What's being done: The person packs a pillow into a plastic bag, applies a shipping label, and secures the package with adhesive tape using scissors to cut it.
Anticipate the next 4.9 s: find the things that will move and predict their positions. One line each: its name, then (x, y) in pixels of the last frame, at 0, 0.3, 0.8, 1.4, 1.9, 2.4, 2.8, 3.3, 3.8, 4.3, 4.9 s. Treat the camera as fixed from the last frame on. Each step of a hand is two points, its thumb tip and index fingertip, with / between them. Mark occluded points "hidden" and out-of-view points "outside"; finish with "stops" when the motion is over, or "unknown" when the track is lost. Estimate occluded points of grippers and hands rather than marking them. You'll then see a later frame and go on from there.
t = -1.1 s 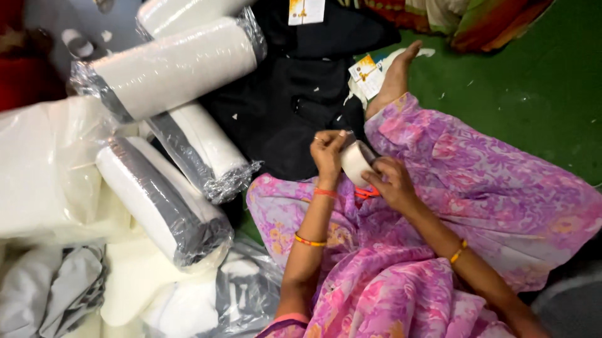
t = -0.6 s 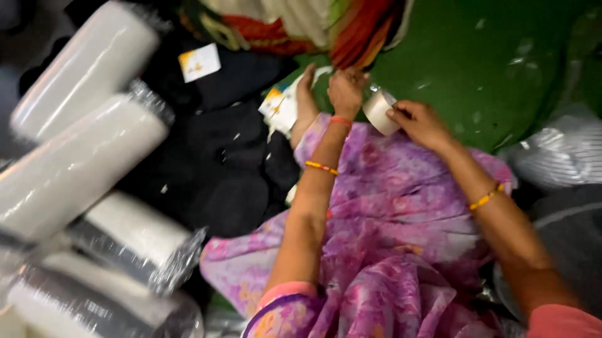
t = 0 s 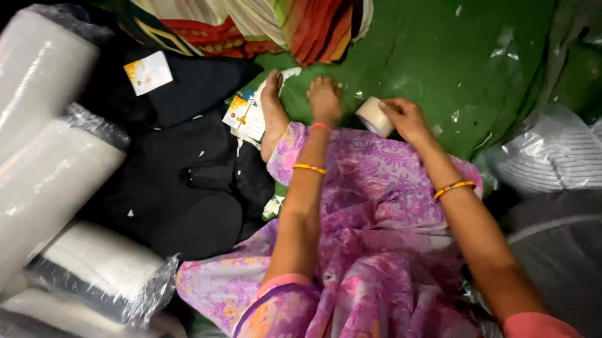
beige adhesive tape roll: (375, 116) (382, 102) (377, 114) stops
orange-handled scissors: (307, 221) (307, 221) (293, 224) (273, 169) (156, 235) (136, 251) stops
left hand: (341, 84)/(331, 78) (268, 133)/(260, 127) (194, 257)/(185, 255) (194, 259)/(187, 257) (195, 258)/(192, 261) (194, 258)/(189, 260) (194, 254)/(190, 258) (193, 250)/(190, 257) (193, 248)/(189, 252) (191, 250)/(187, 255) (186, 255)/(183, 255)
right hand: (384, 105)/(386, 105) (367, 119)/(375, 109) (297, 233)/(289, 213) (291, 165)/(286, 152) (180, 224)/(174, 216) (245, 224)/(226, 213) (301, 141)/(306, 124) (300, 133)/(316, 124) (302, 134)/(317, 122) (299, 134)/(313, 119) (300, 135)/(312, 118)

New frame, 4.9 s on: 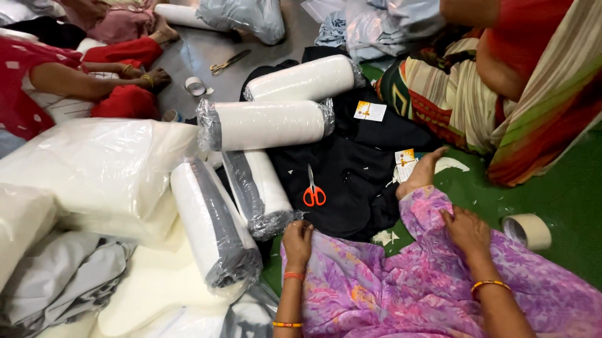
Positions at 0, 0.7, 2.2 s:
left hand: (311, 226)/(308, 225) (294, 89)/(272, 79) (306, 76)/(280, 60)

